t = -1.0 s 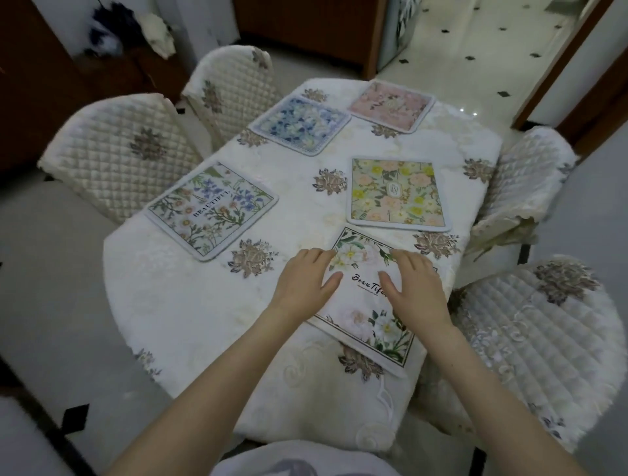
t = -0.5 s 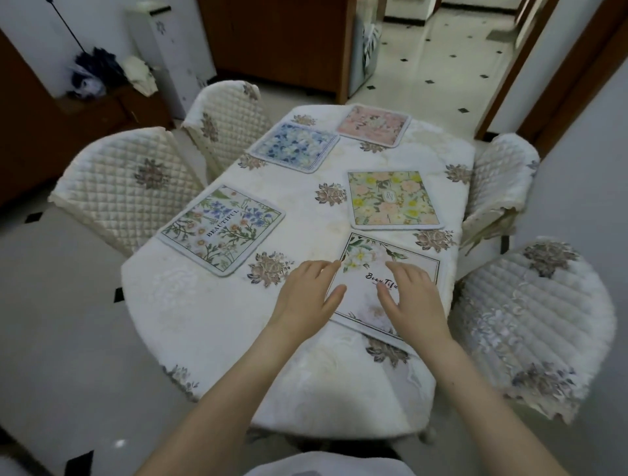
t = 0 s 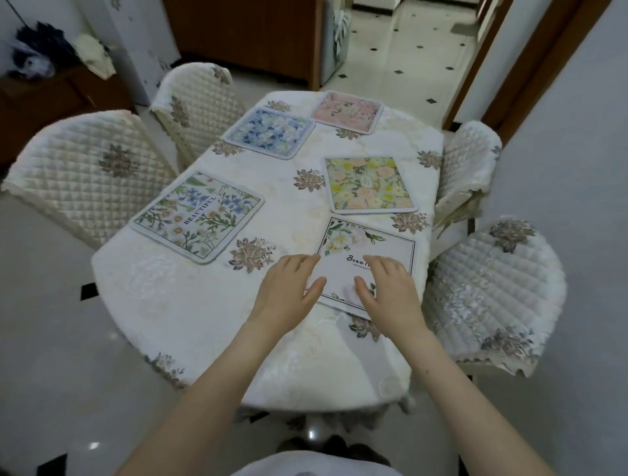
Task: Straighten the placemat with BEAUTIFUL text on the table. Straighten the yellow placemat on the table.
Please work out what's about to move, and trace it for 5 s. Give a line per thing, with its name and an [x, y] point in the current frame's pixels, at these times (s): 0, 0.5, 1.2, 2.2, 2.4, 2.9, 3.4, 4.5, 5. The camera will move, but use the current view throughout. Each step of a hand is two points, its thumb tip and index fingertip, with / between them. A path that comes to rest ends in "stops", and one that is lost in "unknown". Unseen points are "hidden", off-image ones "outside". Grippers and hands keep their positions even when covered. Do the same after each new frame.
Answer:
left hand: [321, 276]/[316, 253] [240, 252]/[235, 236] [163, 214]/[157, 199] [160, 218]/[150, 206] [159, 201]/[153, 191] [201, 191]/[201, 170] [314, 323]/[321, 290] [473, 265]/[460, 246] [520, 251]/[495, 233]
right hand: [359, 278]/[367, 259] [276, 246]/[282, 230] [206, 218]/[218, 211] [208, 220]/[223, 210] [211, 210]/[225, 200] [243, 207]/[258, 189] [343, 343]/[360, 323] [509, 266]/[508, 253] [528, 243]/[513, 225]

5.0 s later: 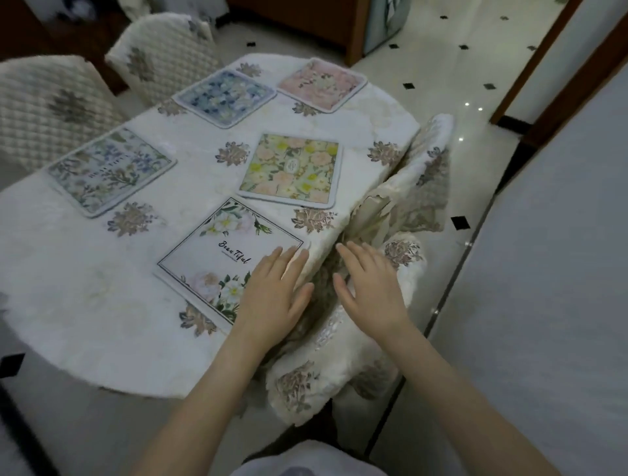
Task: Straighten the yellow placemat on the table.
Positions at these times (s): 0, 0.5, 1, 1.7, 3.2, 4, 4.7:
yellow floral placemat: [292, 167] [292, 167] [292, 167] [292, 167] [320, 153] [337, 147] [345, 136]
left hand: [310, 281]/[304, 252] [294, 259]/[277, 243] [344, 213]/[322, 212] [343, 161]/[321, 162] [315, 173]/[301, 171] [332, 165]/[319, 160] [336, 140]/[321, 137]
right hand: [337, 274]/[340, 247] [332, 247]/[327, 227] [367, 185]/[351, 172] [362, 146]/[347, 139] [349, 136]/[342, 131] [369, 134]/[360, 128] [363, 119]/[354, 113]

